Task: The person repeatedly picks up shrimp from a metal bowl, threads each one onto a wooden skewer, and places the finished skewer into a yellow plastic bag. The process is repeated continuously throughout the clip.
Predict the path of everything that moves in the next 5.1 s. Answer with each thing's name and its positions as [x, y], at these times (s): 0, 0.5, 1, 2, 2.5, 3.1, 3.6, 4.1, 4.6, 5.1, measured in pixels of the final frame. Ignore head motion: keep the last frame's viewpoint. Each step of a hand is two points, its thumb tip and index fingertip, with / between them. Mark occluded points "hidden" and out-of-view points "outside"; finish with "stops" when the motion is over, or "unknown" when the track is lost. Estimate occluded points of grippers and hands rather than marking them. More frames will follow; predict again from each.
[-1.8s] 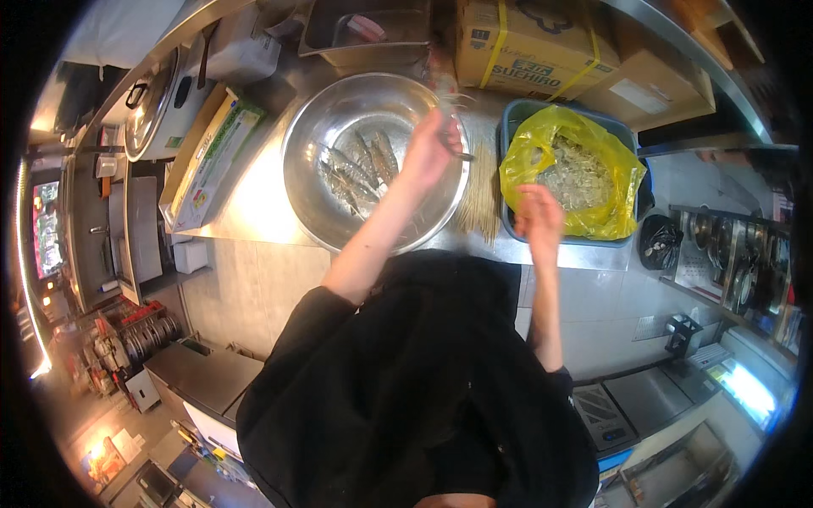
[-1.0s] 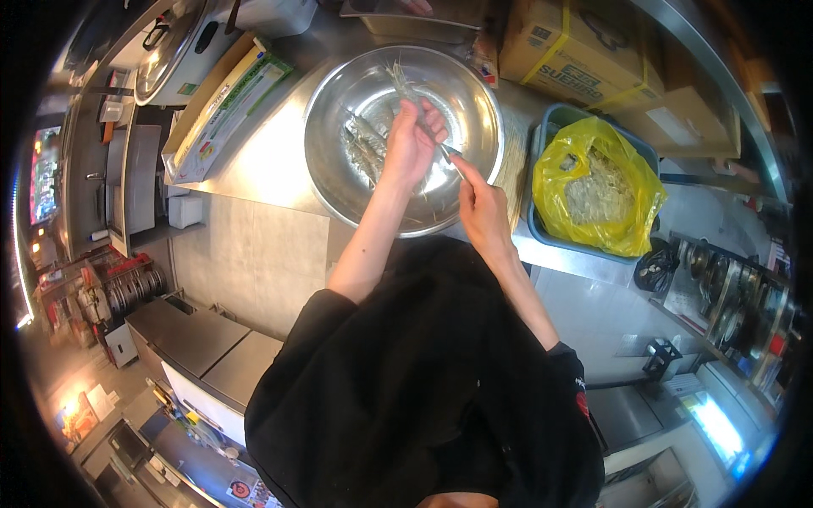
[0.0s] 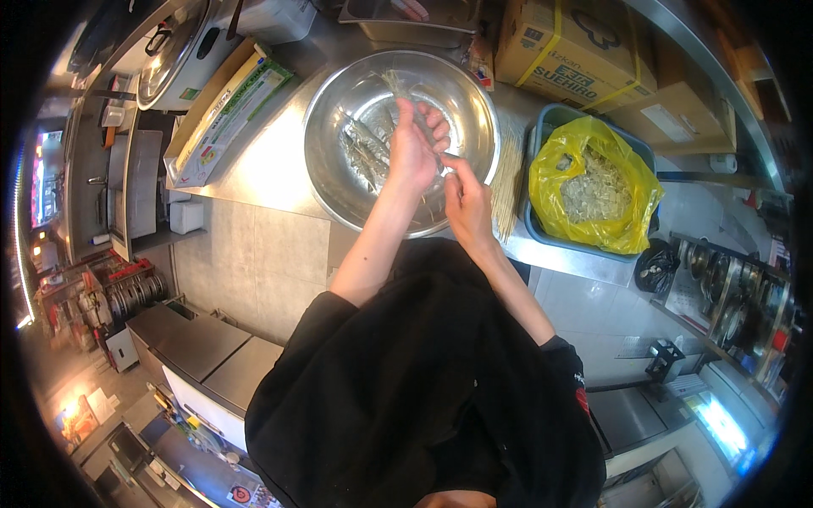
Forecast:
raw gray shrimp: [417, 117] [418, 120] [422, 121] [421, 118] [417, 116] [397, 111] [397, 114] stops
wooden skewer: [442, 157] [441, 163] [444, 162] [449, 166] [453, 169] [446, 173] [447, 181] [447, 174] stops
left hand: [396, 97]/[424, 112] [399, 100]/[425, 116] [403, 99]/[430, 115] [400, 96]/[430, 111] [395, 101]/[432, 114] [366, 99]/[403, 98] [362, 94]/[398, 97] [371, 95]/[408, 100] stops
right hand: [452, 177]/[446, 161] [450, 176]/[448, 172] [454, 173]/[452, 168] [461, 180]/[467, 178] [463, 181]/[462, 192] [465, 199]/[460, 207] [468, 210]/[462, 222] [466, 201]/[461, 213] [465, 200]/[460, 212] [457, 191]/[454, 205]

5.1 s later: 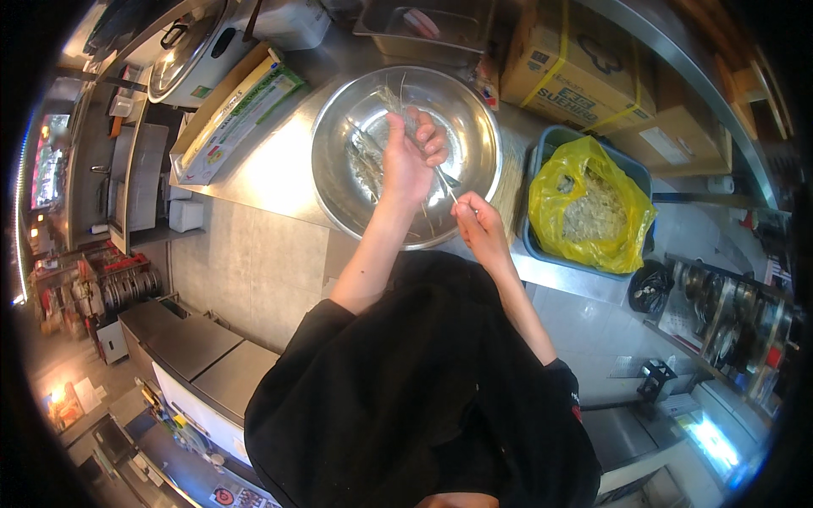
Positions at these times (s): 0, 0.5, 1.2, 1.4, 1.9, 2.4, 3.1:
raw gray shrimp: [410, 130] [396, 128] [399, 131] [400, 140] [409, 152] stops
wooden skewer: [447, 187] [437, 187] [433, 182] [421, 182] [428, 216] stops
left hand: [386, 111]/[417, 115] [368, 107]/[397, 105] [375, 113]/[404, 114] [383, 113]/[403, 119] [482, 146]/[485, 130] [554, 193]/[558, 181] [543, 210]/[540, 197]
right hand: [460, 206]/[456, 219] [457, 212]/[456, 219] [447, 201]/[445, 206] [443, 205]/[445, 203] [480, 220]/[485, 221] [465, 205]/[467, 190] [469, 207]/[469, 196]

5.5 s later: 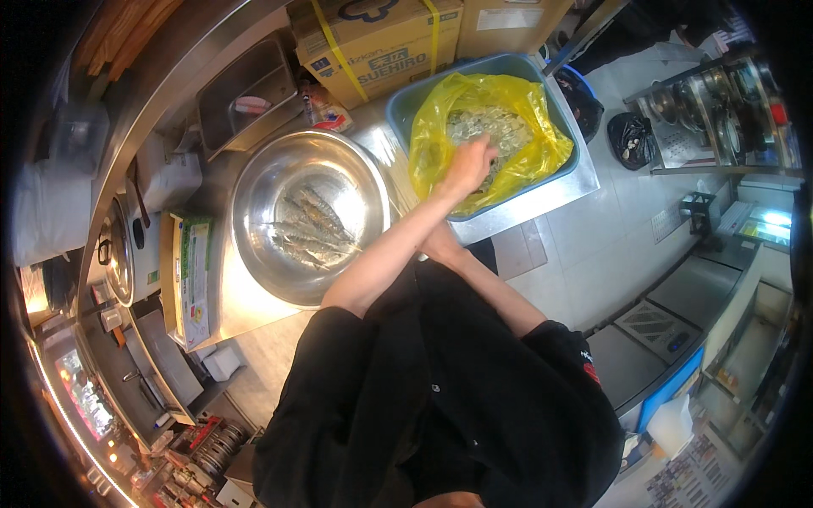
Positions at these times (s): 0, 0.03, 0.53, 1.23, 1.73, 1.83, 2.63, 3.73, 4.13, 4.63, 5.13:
raw gray shrimp: [489, 136] [489, 136] [347, 148] [307, 217] [298, 221] [296, 220] [287, 224] [288, 224] [287, 224] stops
wooden skewer: hidden hidden [413, 217] [340, 222] [338, 237] [337, 232] [326, 241] stops
left hand: [495, 152]/[488, 142] [497, 141]/[488, 130] [349, 149]/[349, 144] [303, 209]/[303, 197] [286, 213]/[288, 205] [282, 213]/[286, 203] [273, 221]/[279, 210] [267, 220]/[282, 216] unknown
right hand: [410, 227]/[413, 220] [411, 227]/[414, 219] [436, 234]/[432, 229] [361, 228]/[343, 220] [362, 241]/[341, 233] [362, 241]/[341, 231] [353, 249]/[331, 238] [343, 246]/[342, 241] stops

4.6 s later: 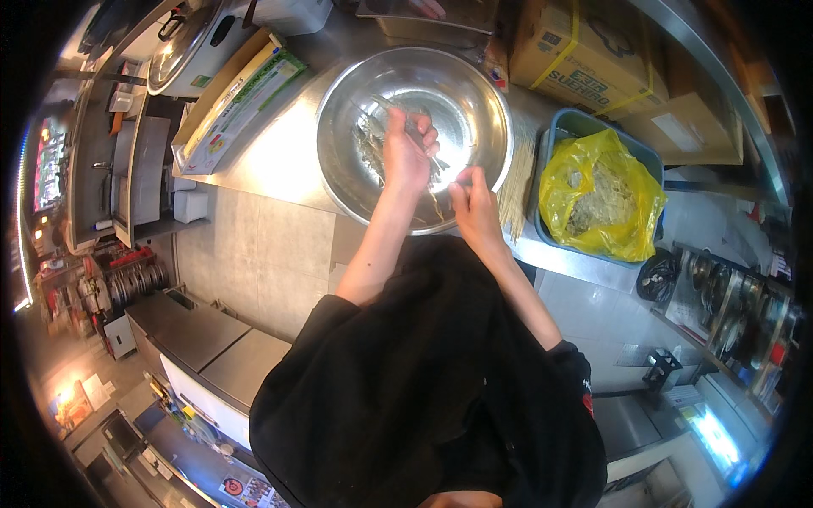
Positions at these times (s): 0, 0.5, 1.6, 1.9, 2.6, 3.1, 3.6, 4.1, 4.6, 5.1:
raw gray shrimp: [412, 128] [412, 127] [420, 128] [408, 122] [405, 125] [400, 121] [396, 123] [388, 137] hidden hidden
left hand: [394, 108]/[413, 119] [394, 108]/[413, 117] [399, 110]/[424, 116] [387, 104]/[413, 109] [381, 104]/[406, 108] [375, 101]/[399, 102] [372, 105]/[399, 107] [390, 126]/[379, 121] [579, 213]/[586, 212] [551, 217]/[553, 210]
right hand: [454, 183]/[462, 181] [455, 186]/[461, 187] [457, 180]/[462, 185] [465, 191]/[468, 192] [459, 182]/[453, 194] [458, 189]/[457, 196] [447, 187]/[442, 197] [493, 210]/[494, 210] [471, 196]/[474, 181] [459, 191]/[460, 177]

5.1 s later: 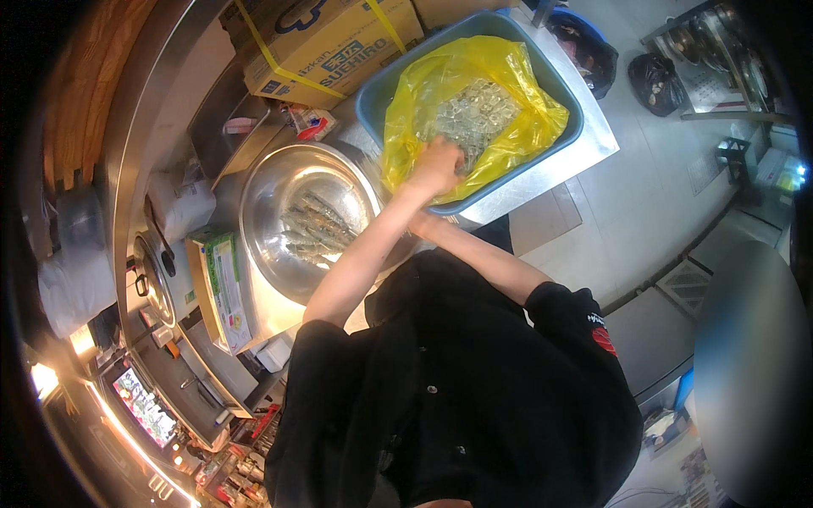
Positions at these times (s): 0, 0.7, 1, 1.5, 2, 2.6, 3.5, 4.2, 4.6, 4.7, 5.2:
raw gray shrimp: [459, 157] [305, 175] [296, 258] [287, 250] [277, 258] [269, 263] [270, 264] [281, 254] [287, 252] stops
wooden skewer: hidden [406, 203] [410, 209] [349, 253] [311, 265] [309, 268] [304, 269] [310, 263] [314, 264] stops
left hand: [458, 174]/[456, 165] [283, 173]/[300, 159] [288, 253]/[294, 244] [275, 256]/[281, 240] [258, 263]/[264, 246] [250, 269]/[257, 250] [252, 268]/[262, 250] [257, 256]/[271, 243] [261, 255]/[277, 240] stops
right hand: [396, 213]/[387, 202] [427, 222]/[423, 216] [436, 224]/[435, 220] [360, 256]/[355, 251] [347, 274]/[318, 264] [348, 278]/[315, 267] [333, 282]/[304, 268] [344, 270]/[315, 265] [348, 270]/[318, 265] [349, 270]/[321, 265] [339, 270]/[315, 265]

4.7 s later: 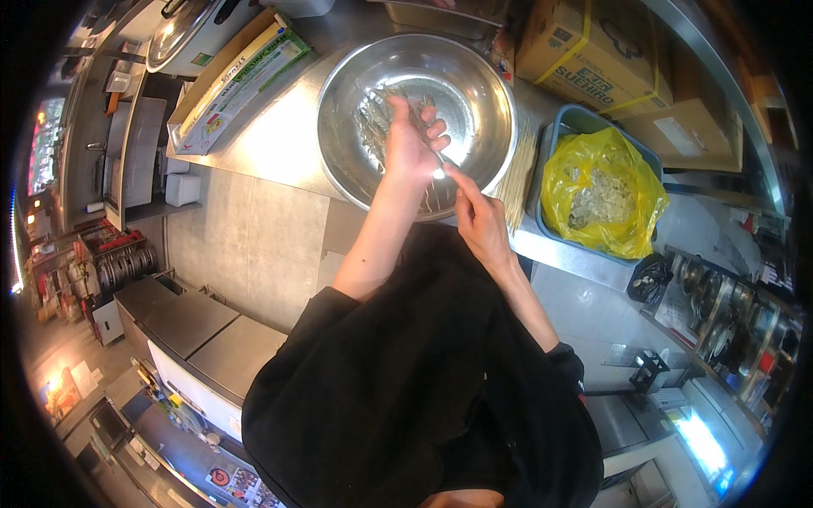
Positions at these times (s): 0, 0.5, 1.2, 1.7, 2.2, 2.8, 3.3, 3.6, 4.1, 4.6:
left hand: [390, 95]/[417, 102] [401, 98]/[425, 107] [394, 96]/[418, 105] [400, 91]/[431, 102] [395, 93]/[428, 101] [391, 90]/[426, 98] [382, 90]/[418, 96] stops
right hand: [463, 196]/[452, 168] [461, 189]/[451, 163] [457, 184]/[455, 156] [454, 173]/[462, 151] [457, 173]/[464, 158] [455, 171]/[466, 156] [462, 181]/[466, 198] [456, 173]/[463, 190] [464, 178]/[464, 192] [462, 189]/[463, 196]

